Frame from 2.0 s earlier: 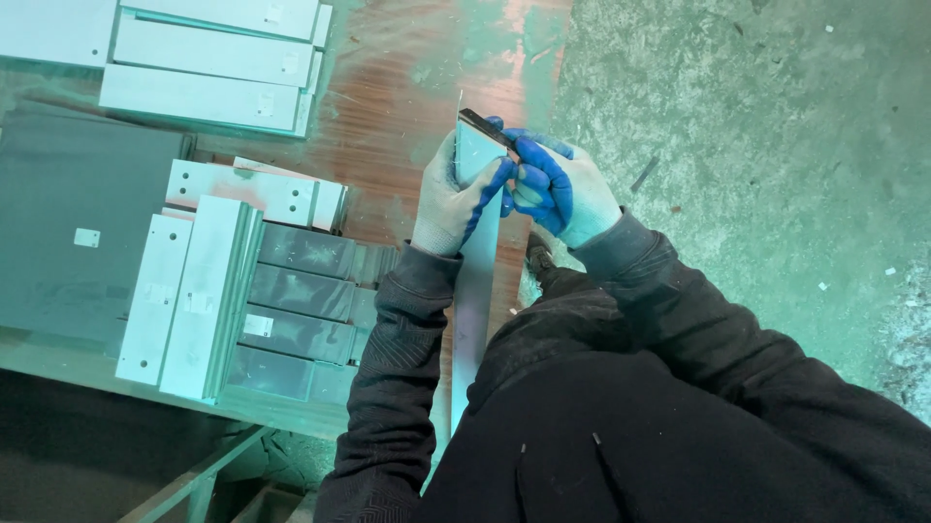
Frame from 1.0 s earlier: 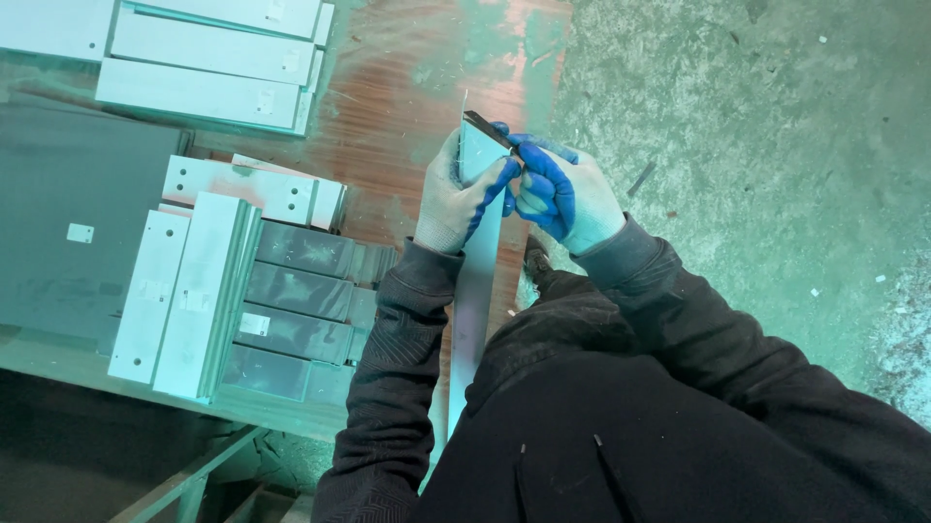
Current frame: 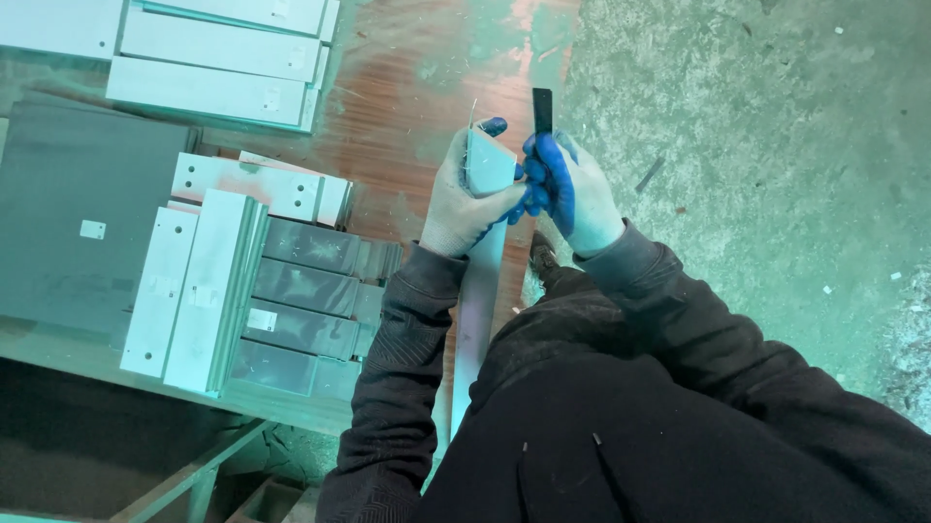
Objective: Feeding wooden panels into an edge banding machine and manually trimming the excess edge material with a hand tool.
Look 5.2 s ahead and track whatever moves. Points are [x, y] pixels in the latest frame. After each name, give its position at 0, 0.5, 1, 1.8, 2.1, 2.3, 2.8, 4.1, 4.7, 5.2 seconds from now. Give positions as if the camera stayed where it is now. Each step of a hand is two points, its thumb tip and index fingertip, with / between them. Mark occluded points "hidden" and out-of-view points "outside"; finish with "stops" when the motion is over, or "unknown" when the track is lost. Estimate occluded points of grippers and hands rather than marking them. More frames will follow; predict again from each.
long white wooden panel: [480, 283] [484, 284] [491, 285] [494, 289] [497, 284] [499, 290] [497, 286] [501, 291] stops
black trimming blade: [543, 119] [570, 132] [575, 153] [577, 100] [530, 140] [513, 147] [506, 145] [502, 165] stops
left hand: [529, 193]/[503, 128] [530, 192]/[505, 126] [532, 187]/[498, 134] [541, 195]/[537, 173] [516, 177]/[524, 156] [506, 178]/[523, 162] [479, 166]/[500, 156] [505, 183]/[522, 197] [509, 180]/[522, 189] [536, 189]/[541, 190]
right hand: [541, 144]/[531, 150] [521, 155]/[546, 165] [584, 127]/[557, 159] [587, 138]/[581, 119] [555, 153]/[540, 142] [541, 151]/[523, 145] [537, 146]/[518, 147] [543, 175]/[526, 147] [536, 174]/[523, 147] [534, 167]/[521, 144]

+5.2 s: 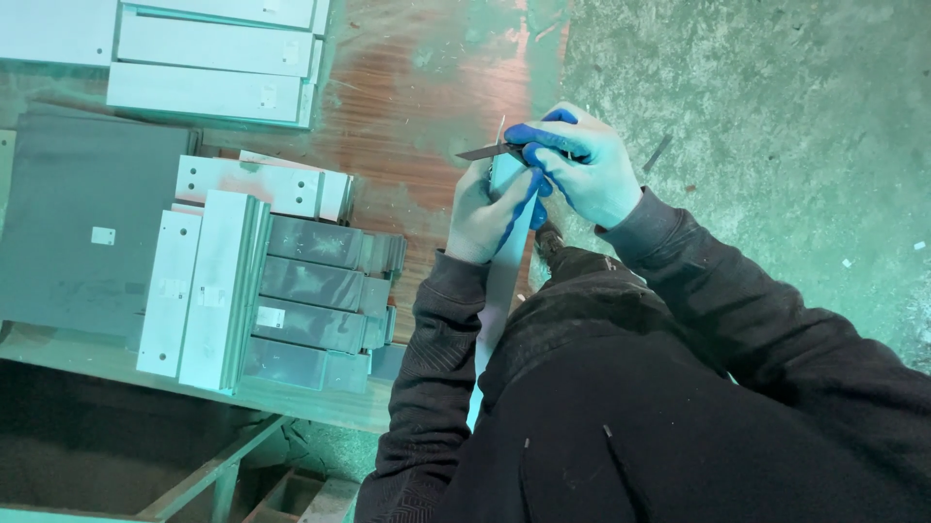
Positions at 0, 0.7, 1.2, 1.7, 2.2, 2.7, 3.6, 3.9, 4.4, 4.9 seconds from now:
long white wooden panel: [503, 279] [478, 320] [473, 318] [479, 315] [483, 315] [440, 306] [452, 311] [451, 310] [419, 319] [440, 216]
black trimming blade: [496, 150] [469, 189] [526, 134] [516, 154] [517, 154] [576, 109] [469, 146] [466, 147] [602, 98] [459, 44]
left hand: [532, 171]/[538, 171] [523, 233]/[502, 171] [515, 209]/[488, 152] [531, 209]/[510, 157] [527, 211]/[512, 174] [457, 199]/[448, 172] [484, 205]/[470, 173] [478, 208]/[468, 181] [429, 215]/[417, 183] [471, 218]/[453, 186]
right hand: [528, 148]/[515, 126] [491, 166]/[493, 154] [578, 135]/[551, 129] [549, 156]/[544, 149] [553, 159]/[548, 149] [597, 121]/[592, 103] [494, 146]/[504, 145] [497, 142]/[504, 141] [619, 106]/[632, 119] [491, 79]/[489, 115]

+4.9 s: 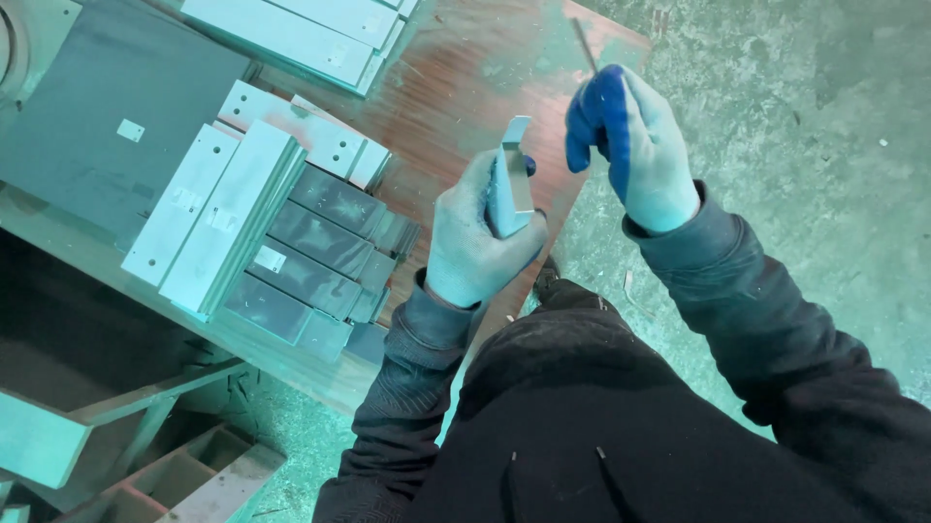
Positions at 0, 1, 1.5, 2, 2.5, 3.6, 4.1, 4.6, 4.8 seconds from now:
long white wooden panel: [509, 200] [518, 221] [499, 192] [479, 173] [443, 299] [470, 350] [465, 281] [457, 194] [453, 144]
black trimming blade: [586, 51] [540, 75] [581, 126] [603, 152] [557, 161] hidden [461, 309] [531, 205] [565, 155]
left hand: [538, 212]/[531, 177] [557, 238]/[521, 166] [526, 212]/[492, 158] [528, 161]/[438, 132] [566, 49]/[483, 21] outside unknown
right hand: [607, 90]/[585, 124] [518, 141]/[542, 135] [569, 120]/[625, 142] [589, 150]/[592, 179] [497, 160]/[496, 182] outside [446, 327]/[478, 345] [480, 213]/[490, 246] [581, 168]/[579, 184]

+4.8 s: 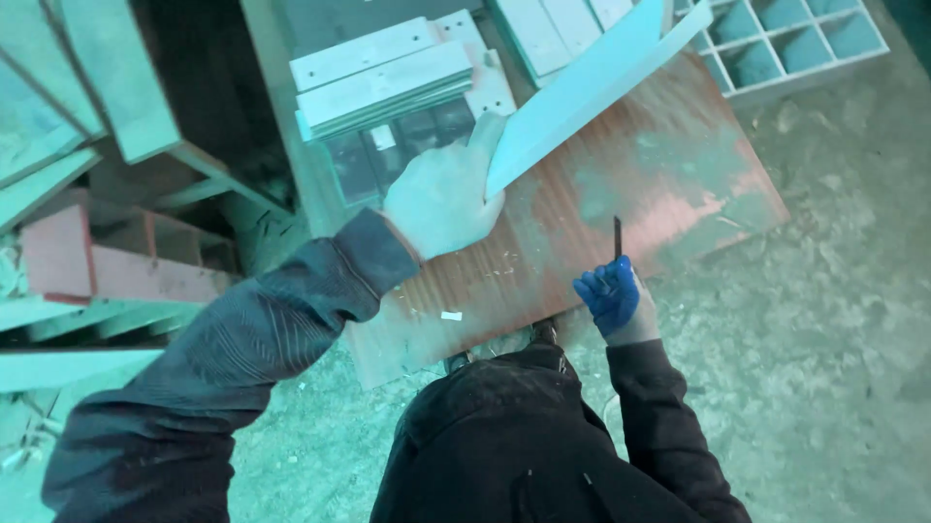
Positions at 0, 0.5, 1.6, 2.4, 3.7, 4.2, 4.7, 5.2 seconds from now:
long white wooden panel: [531, 134] [594, 243] [606, 209] [599, 200] [597, 193] [582, 182] stops
black trimming blade: [617, 241] [757, 217] [769, 138] [757, 123] [744, 124] [779, 118] [761, 83] [759, 83]
left hand: [500, 188]/[500, 115] [580, 257]/[584, 219] [719, 177]/[738, 114] [726, 153]/[737, 99] [718, 145]/[734, 90] [697, 124]/[711, 61] [708, 129]/[722, 62] [701, 130]/[720, 65]
right hand: [621, 261]/[610, 271] [739, 246]/[731, 239] [791, 162]/[791, 152] [777, 155]/[784, 136] [769, 150]/[771, 135] [794, 143]/[796, 120] [790, 109]/[783, 96] [782, 114]/[782, 105]

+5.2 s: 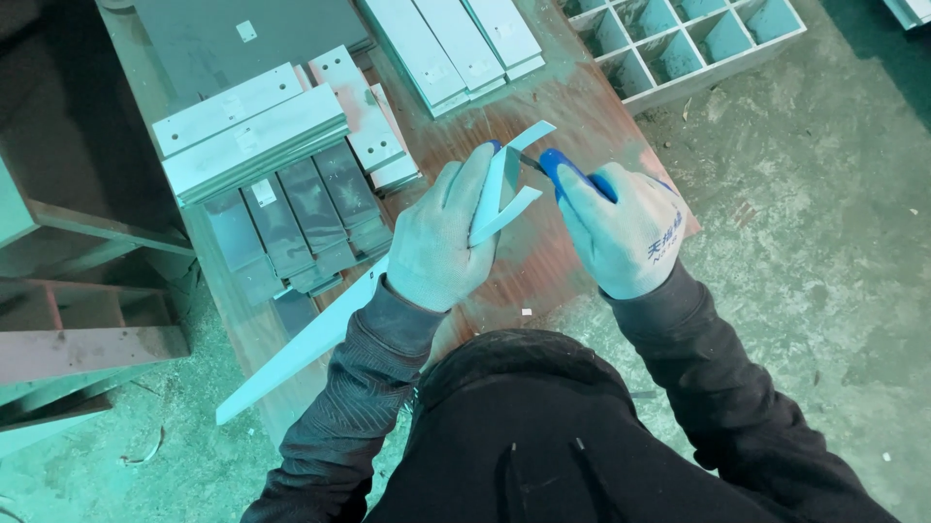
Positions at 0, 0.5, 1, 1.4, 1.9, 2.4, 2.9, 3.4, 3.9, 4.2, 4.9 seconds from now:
long white wooden panel: [364, 288] [362, 291] [361, 288] [359, 286] [362, 281] [376, 295] [381, 299] [380, 303] [372, 292] [364, 289] [332, 312]
black trimming blade: [534, 163] [531, 163] [529, 161] [523, 156] [625, 139] [643, 98] [613, 143] [545, 125] [615, 180] [610, 128] [528, 163]
small white edge banding offcut: hidden hidden hidden hidden hidden hidden [540, 161] [520, 167] [541, 172] [536, 236] [536, 236]
left hand: [489, 212]/[491, 147] [486, 210]/[490, 149] [484, 209]/[486, 146] [479, 205]/[483, 142] [508, 198]/[488, 128] [531, 240]/[507, 156] [530, 247]/[511, 164] [534, 256]/[506, 174] [520, 237]/[495, 154] [522, 224]/[487, 149] [459, 240]/[432, 165]
right hand: [559, 196]/[563, 182] [557, 203]/[557, 183] [547, 200]/[549, 184] [552, 189]/[555, 179] [625, 172]/[613, 165] [606, 124]/[570, 139] [554, 152]/[545, 136] [511, 141]/[509, 152] [558, 170]/[552, 156] [585, 136]/[596, 108] [543, 172]/[517, 169]

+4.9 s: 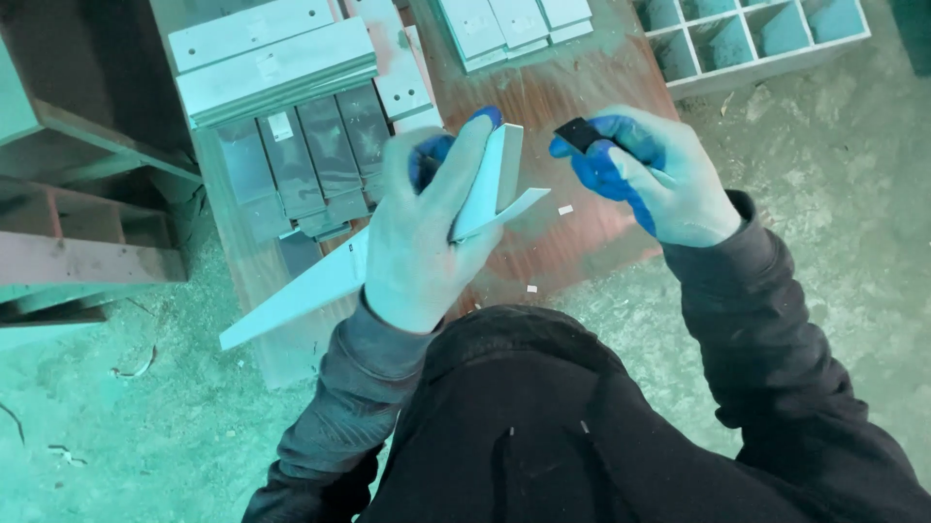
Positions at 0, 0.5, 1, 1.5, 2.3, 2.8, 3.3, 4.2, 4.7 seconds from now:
long white wooden panel: [352, 264] [481, 183] [366, 251] [340, 258] [341, 262] [343, 265] [322, 269] [337, 272] [332, 273]
black trimming blade: [582, 137] [587, 93] [579, 186] [513, 190] [489, 172] [480, 178] [565, 188] [471, 175] [462, 179]
left hand: [493, 208]/[482, 122] [516, 247]/[483, 146] [516, 217]/[504, 146] [471, 204]/[443, 144] [476, 200]/[435, 149] [486, 208]/[438, 155] [459, 191]/[416, 144] [459, 217]/[435, 169] [457, 215]/[431, 167]
right hand: [599, 149]/[567, 141] [589, 117]/[568, 121] [591, 202]/[582, 175] [528, 217]/[530, 191] [508, 195]/[518, 181] [500, 203]/[516, 196] [581, 203]/[586, 189] [507, 203]/[521, 190] [497, 210]/[522, 201]

